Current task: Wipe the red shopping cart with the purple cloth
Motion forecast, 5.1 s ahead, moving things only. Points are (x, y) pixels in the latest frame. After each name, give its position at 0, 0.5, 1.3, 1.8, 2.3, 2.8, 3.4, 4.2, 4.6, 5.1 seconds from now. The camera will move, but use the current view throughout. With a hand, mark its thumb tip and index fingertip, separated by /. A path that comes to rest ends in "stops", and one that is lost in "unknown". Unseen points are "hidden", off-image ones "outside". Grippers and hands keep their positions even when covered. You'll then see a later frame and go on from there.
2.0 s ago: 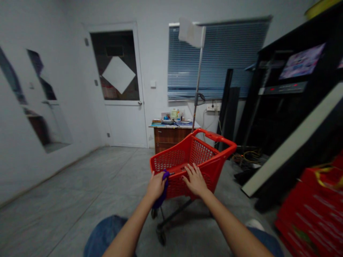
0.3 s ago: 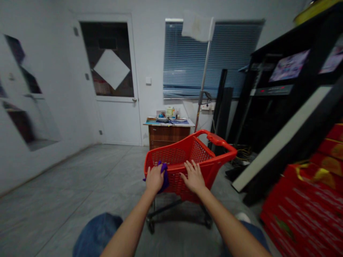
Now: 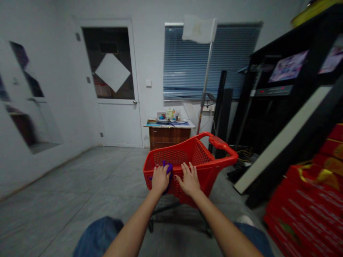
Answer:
purple cloth: (165, 173) (158, 176) (177, 175) (174, 175) (173, 175) (172, 173) (177, 174) (178, 171) (180, 169) (183, 171)
left hand: (168, 172)/(168, 166) (160, 169)/(161, 164) (177, 170)/(179, 163) (176, 169)/(177, 163) (174, 166)/(176, 162) (172, 165)/(175, 160) (179, 166)/(182, 160) (179, 164)/(182, 158) (180, 163)/(184, 156) (185, 162)/(189, 158)
right hand: (175, 174)/(182, 164) (185, 173)/(191, 163) (180, 176)/(187, 164) (190, 173)/(199, 162) (182, 174)/(191, 163) (192, 178)/(200, 162) (212, 168)/(210, 157) (206, 171)/(212, 158) (201, 171)/(203, 157) (199, 169)/(201, 155)

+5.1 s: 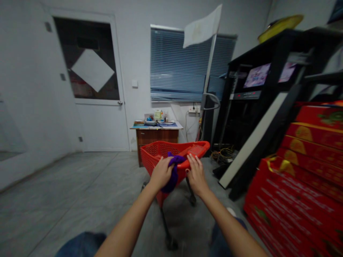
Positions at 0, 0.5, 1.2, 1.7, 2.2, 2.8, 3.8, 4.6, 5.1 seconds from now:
purple cloth: (171, 172) (169, 171) (159, 161) (159, 158) (153, 157) (156, 155) (153, 158) (154, 157) (159, 163)
left hand: (173, 164)/(177, 159) (170, 163)/(173, 159) (166, 162)/(168, 153) (164, 158)/(165, 151) (160, 157)/(160, 151) (160, 157)/(160, 151) (154, 154)/(156, 149) (156, 161)/(158, 153) (160, 162)/(162, 156)
right hand: (186, 169)/(188, 155) (177, 169)/(182, 155) (176, 165)/(180, 153) (183, 162)/(186, 152) (182, 162)/(185, 152) (178, 163)/(181, 152) (182, 168)/(185, 154) (162, 178)/(170, 157) (172, 181)/(178, 162)

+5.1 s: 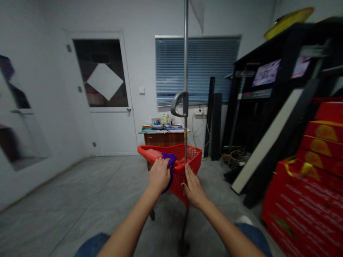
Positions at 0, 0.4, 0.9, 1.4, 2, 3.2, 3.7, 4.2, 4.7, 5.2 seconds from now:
red shopping cart: (175, 168) (175, 168) (173, 171) (171, 170) (170, 169) (168, 170) (167, 170) (166, 170) (163, 170) (162, 170)
purple cloth: (168, 166) (170, 168) (163, 168) (146, 166) (147, 167) (146, 168) (144, 166) (158, 167) (163, 172) (167, 172)
left hand: (168, 164)/(170, 159) (166, 170)/(170, 161) (169, 166)/(167, 160) (149, 180)/(151, 166) (152, 168)/(157, 161) (153, 166)/(155, 159) (148, 165)/(150, 158) (158, 168)/(161, 162) (167, 173)/(168, 166) (171, 172)/(171, 166)
right hand: (181, 184)/(186, 165) (187, 176)/(190, 161) (176, 175)/(177, 161) (168, 168)/(167, 162) (167, 167)/(166, 162) (169, 172)/(170, 164) (169, 171)/(170, 163) (176, 172)/(178, 165) (175, 177)/(176, 168) (177, 179)/(178, 169)

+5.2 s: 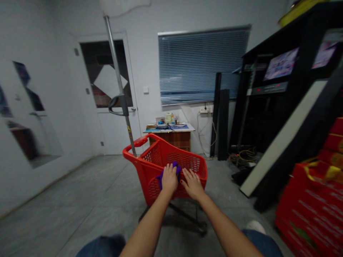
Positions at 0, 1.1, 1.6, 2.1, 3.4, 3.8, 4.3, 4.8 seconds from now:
red shopping cart: (166, 171) (163, 169) (163, 168) (160, 168) (162, 166) (164, 165) (165, 164) (168, 163)
purple cloth: (171, 173) (163, 174) (164, 179) (165, 187) hidden (154, 190) (161, 184) (161, 179)
left hand: (175, 173)/(176, 167) (168, 172)/(169, 167) (166, 173)/(167, 168) (167, 181)/(169, 175) unknown
right hand: (181, 180)/(182, 170) (182, 190)/(184, 176) (183, 186)/(183, 175) (180, 182)/(178, 175) (169, 188)/(169, 178) (167, 188)/(167, 178) (168, 186)/(169, 176) (169, 181)/(170, 174)

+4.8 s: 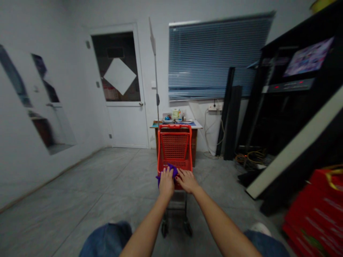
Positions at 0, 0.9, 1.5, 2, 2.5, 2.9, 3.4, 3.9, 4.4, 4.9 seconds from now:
red shopping cart: (175, 158) (180, 160) (183, 161) (183, 160) (186, 162) (188, 161) (192, 162) (194, 161) (194, 163) (196, 163)
purple cloth: (168, 173) (158, 176) (160, 176) (165, 179) (162, 176) (166, 184) (169, 185) (170, 179) (167, 177) (164, 179)
left hand: (171, 177)/(172, 169) (161, 174)/(164, 168) (163, 171)/(165, 168) (166, 174)/(168, 170) (164, 172)/(166, 167) (167, 176)/(169, 173) (168, 177)/(171, 173) (171, 176)/(174, 170) (170, 170)/(171, 168) (166, 170)/(167, 168)
right hand: (176, 177)/(177, 169) (174, 184)/(178, 173) (172, 187)/(175, 174) (177, 180)/(179, 172) (171, 184)/(176, 175) (182, 175)/(183, 168) (177, 176)/(181, 166) (174, 176)/(179, 166) (182, 172)/(185, 164) (179, 172)/(183, 164)

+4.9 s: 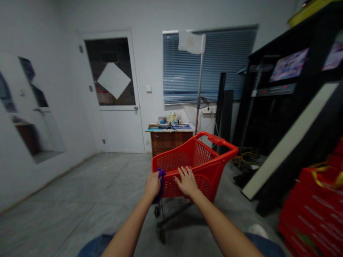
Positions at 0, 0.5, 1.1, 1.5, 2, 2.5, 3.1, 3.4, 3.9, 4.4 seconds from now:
red shopping cart: (191, 167) (193, 170) (192, 171) (190, 171) (189, 172) stops
purple cloth: (159, 185) (161, 183) (163, 181) (173, 175) (171, 170) (169, 174) (172, 174) (184, 175) (186, 173) (181, 173)
right hand: (174, 176)/(179, 168) (183, 175)/(186, 166) (182, 176)/(185, 167) (179, 175)/(182, 167) (185, 172)/(191, 164) (185, 172)/(193, 163) (190, 172)/(199, 162) (189, 172)/(197, 162) (186, 174)/(194, 163) (193, 173)/(203, 162)

